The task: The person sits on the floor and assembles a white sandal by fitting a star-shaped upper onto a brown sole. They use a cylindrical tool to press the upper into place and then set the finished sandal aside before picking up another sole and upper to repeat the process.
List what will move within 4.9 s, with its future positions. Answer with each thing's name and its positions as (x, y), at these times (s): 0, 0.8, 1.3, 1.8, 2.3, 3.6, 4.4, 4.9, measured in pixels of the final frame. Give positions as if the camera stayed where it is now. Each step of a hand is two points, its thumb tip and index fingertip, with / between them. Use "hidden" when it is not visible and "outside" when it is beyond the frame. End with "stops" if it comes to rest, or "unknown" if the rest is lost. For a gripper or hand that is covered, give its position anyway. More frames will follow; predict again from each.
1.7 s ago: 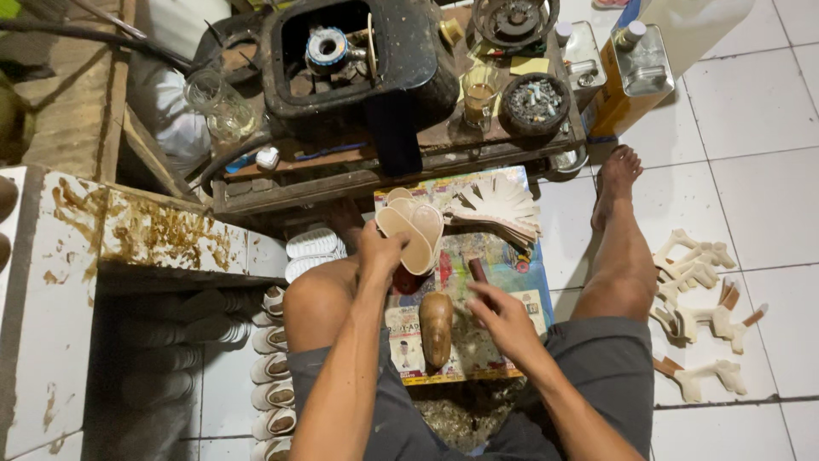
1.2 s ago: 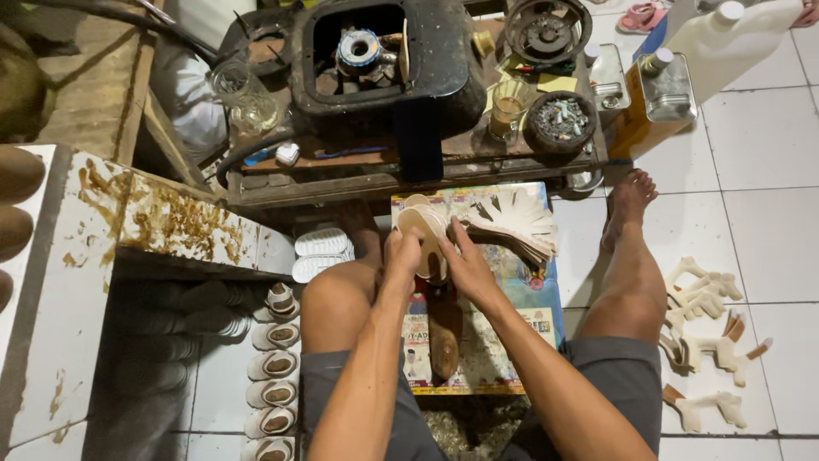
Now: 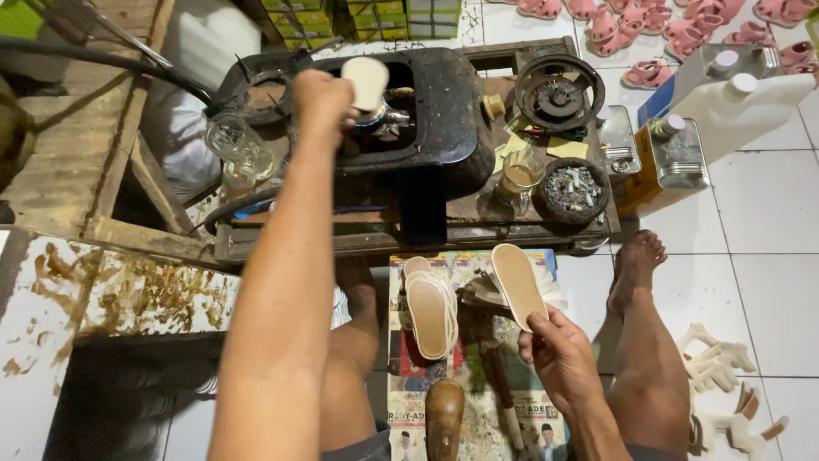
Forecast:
cream sandal sole with brown insole: (365, 85) (440, 272) (401, 253) (387, 258) (406, 412) outside (500, 419) (516, 328)
cream sandal sole with brown insole: (520, 287) (421, 109) (409, 109) (412, 118) stops
brown wooden shoe last: (444, 420) (444, 420) (444, 420) (444, 420) (487, 423) outside (521, 437) (534, 336)
left hand: (352, 80)/(359, 85) (442, 303)/(436, 281) (394, 274)/(394, 254) (373, 273)/(369, 250) (398, 437)/(386, 383) outside outside/(498, 381) (552, 361)/(518, 301)
right hand: (534, 312)/(523, 299) (420, 130)/(428, 127) (396, 123)/(409, 118) (437, 395)/(459, 362) (496, 445)/(499, 426) outside (511, 323)/(521, 300) (535, 296)/(529, 290)

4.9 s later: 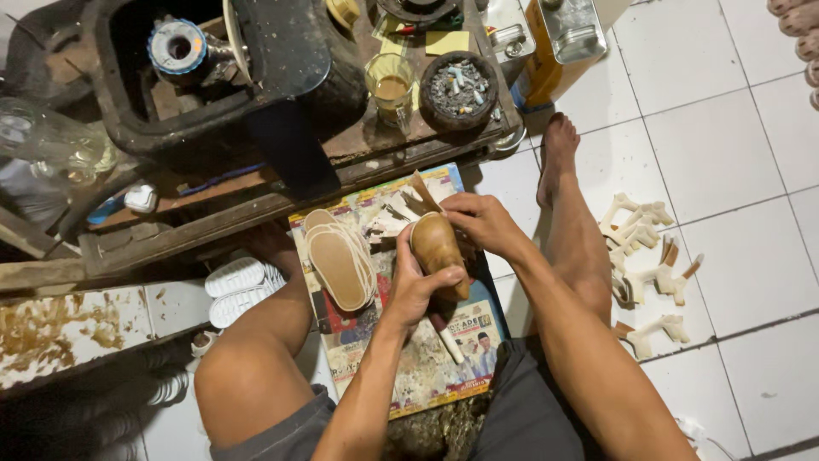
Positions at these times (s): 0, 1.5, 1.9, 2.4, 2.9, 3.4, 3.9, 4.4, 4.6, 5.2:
cream sandal sole with brown insole: (425, 248) (409, 455) outside outside outside outside outside stops
brown wooden shoe last: (439, 252) outside outside outside outside outside outside outside outside outside
cream star-shaped sandal upper: (422, 199) (500, 401) (481, 411) (463, 421) (451, 440) (451, 450) (448, 458) outside stops
left hand: (460, 272)/(424, 221) outside/(374, 416) outside/(361, 425) outside/(375, 435) outside/(370, 426) outside/(367, 424) outside/(362, 428) outside/(362, 430) outside/(360, 434) outside/(359, 423)
right hand: (435, 211)/(429, 206) outside outside outside outside outside outside outside stops

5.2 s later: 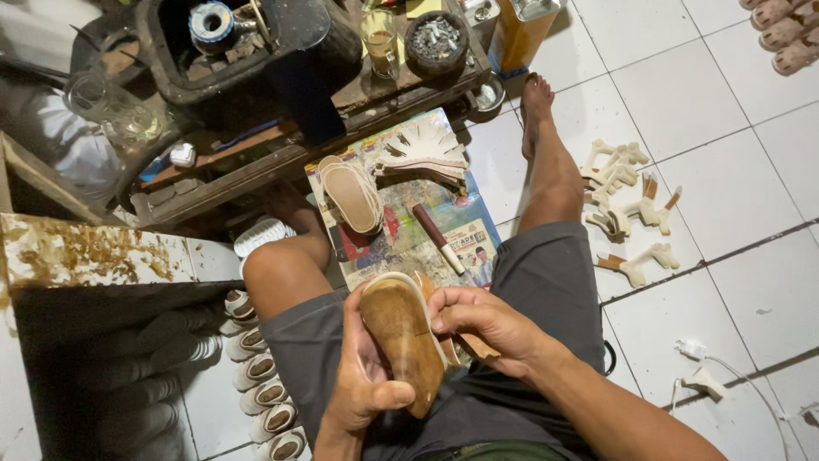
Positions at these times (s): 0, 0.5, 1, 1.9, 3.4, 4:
cream sandal sole with brown insole: (421, 328) (421, 329) (370, 283) (388, 264) hidden hidden
brown wooden shoe last: (402, 342) (403, 343) (379, 294) (400, 278) (418, 362) (437, 381)
cream star-shaped sandal upper: (454, 327) (452, 329) (463, 280) (476, 271) (398, 347) (430, 356)
left hand: (406, 386)/(376, 278) (402, 385)/(379, 281) (412, 343)/(337, 254) (430, 314)/(363, 235) (440, 391)/(399, 298) (451, 428)/(422, 321)
right hand: (437, 322)/(432, 316) (435, 323)/(430, 319) (430, 342)/(437, 291) (440, 326)/(447, 280) (431, 357)/(414, 328) (449, 359)/(443, 338)

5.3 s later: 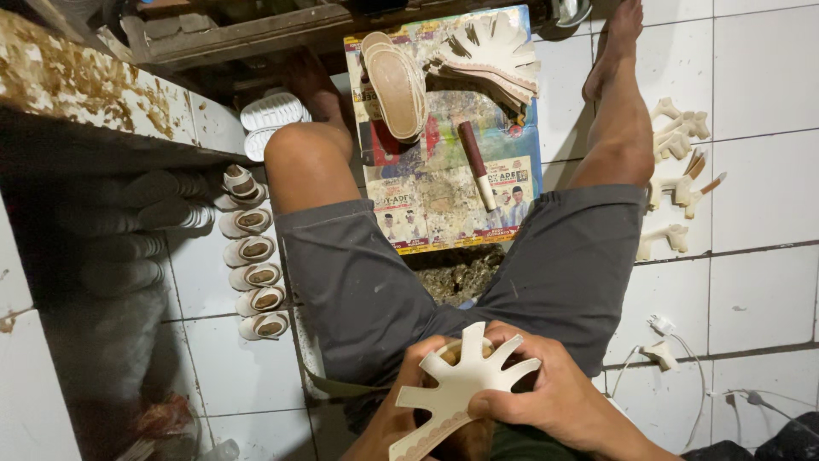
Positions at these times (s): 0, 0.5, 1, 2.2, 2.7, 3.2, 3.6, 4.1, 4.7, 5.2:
cream sandal sole with brown insole: hidden (436, 324) (448, 237) hidden hidden hidden hidden hidden hidden hidden
brown wooden shoe last: (463, 410) (425, 319) (461, 257) (468, 303) (469, 329) (468, 392) (465, 420) (472, 424) (464, 423) (464, 430)
cream star-shaped sandal upper: (463, 382) (486, 263) (530, 253) (481, 261) (469, 294) (471, 365) (466, 393) (470, 391) (462, 380) (462, 384)
left hand: (471, 445)/(457, 333) (433, 343)/(407, 263) (500, 325)/(422, 202) (495, 341)/(461, 232) (492, 378)/(460, 259) (478, 443)/(464, 326) (449, 449)/(457, 355) (467, 431)/(459, 373) (463, 416)/(453, 365) (462, 417)/(453, 370)
right hand: (475, 403)/(469, 368) (496, 286)/(508, 225) (472, 303)/(511, 260) (511, 301)/(535, 205) (481, 317)/(490, 233) (484, 389)/(463, 346) (475, 423)/(462, 383) (482, 424)/(464, 389) (482, 409)/(461, 385) (477, 412)/(461, 390)

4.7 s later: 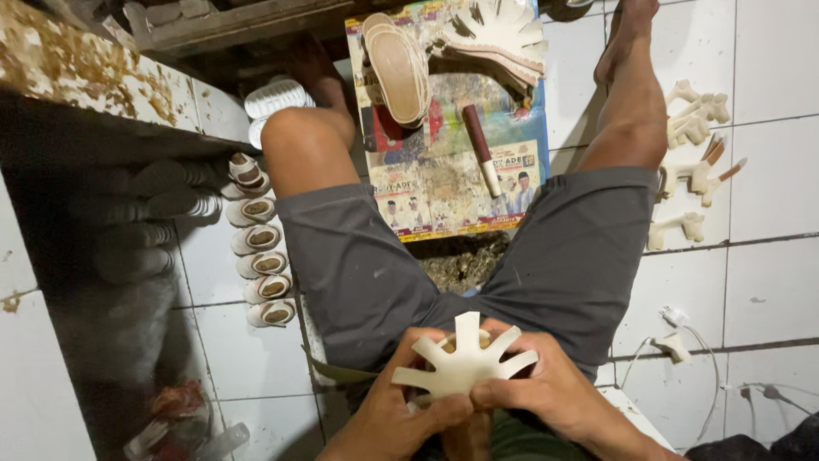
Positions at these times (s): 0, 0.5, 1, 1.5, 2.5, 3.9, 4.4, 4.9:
cream sandal sole with brown insole: hidden hidden hidden hidden (446, 421) hidden hidden (491, 399)
brown wooden shoe last: (466, 407) (465, 414) (464, 413) (461, 423) (434, 441) (455, 418) (475, 422) (503, 418)
cream star-shaped sandal upper: (465, 364) (464, 367) (464, 370) (457, 377) (413, 394) (448, 381) (491, 383) (531, 373)
left hand: (464, 399)/(455, 349) (464, 400)/(456, 354) (462, 400)/(455, 358) (455, 412)/(441, 357) (398, 422)/(392, 361) (445, 419)/(433, 351) (470, 427)/(484, 360) (463, 384)/(466, 385)
right hand: (484, 393)/(464, 369) (479, 395)/(463, 374) (477, 401)/(459, 374) (479, 418)/(458, 366) (477, 398)/(469, 403) (499, 399)/(464, 297) (504, 418)/(475, 368) (546, 402)/(517, 352)

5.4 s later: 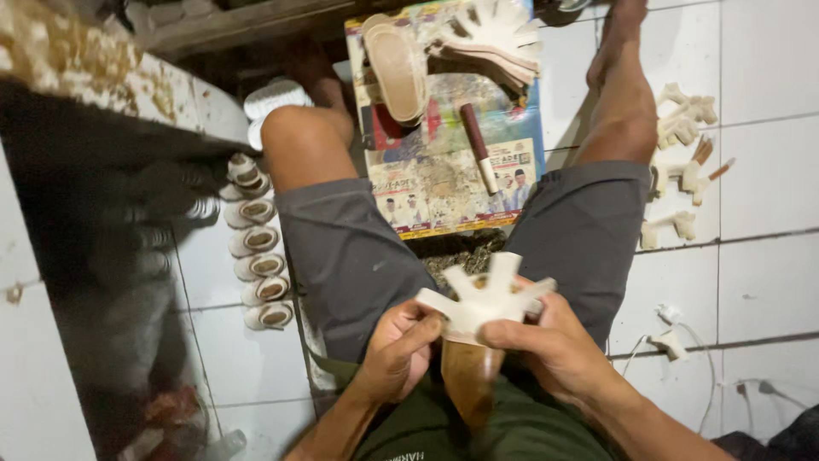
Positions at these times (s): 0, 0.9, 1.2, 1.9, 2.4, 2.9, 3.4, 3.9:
cream sandal sole with brown insole: (490, 391) (486, 398) (494, 400) (473, 355) hidden hidden hidden (469, 379)
brown wooden shoe last: (473, 356) (503, 411) (511, 425) (474, 397) (464, 409) (469, 412) stops
cream star-shaped sandal upper: (484, 305) (523, 364) (537, 397) (475, 371) (466, 374) (478, 382) (479, 395) (475, 393)
left hand: (435, 321)/(447, 311) (469, 364)/(473, 368) (477, 387)/(488, 386) (440, 413)/(439, 307) (467, 389)/(462, 351) (474, 404)/(467, 361) (478, 418)/(471, 368) (473, 410)/(464, 365)
right hand: (490, 331)/(473, 288) (553, 376)/(512, 340) (567, 417)/(521, 372) (483, 412)/(480, 279) (494, 349)/(491, 333) (483, 341)/(500, 344) (476, 348)/(477, 355) (520, 376)/(489, 346)

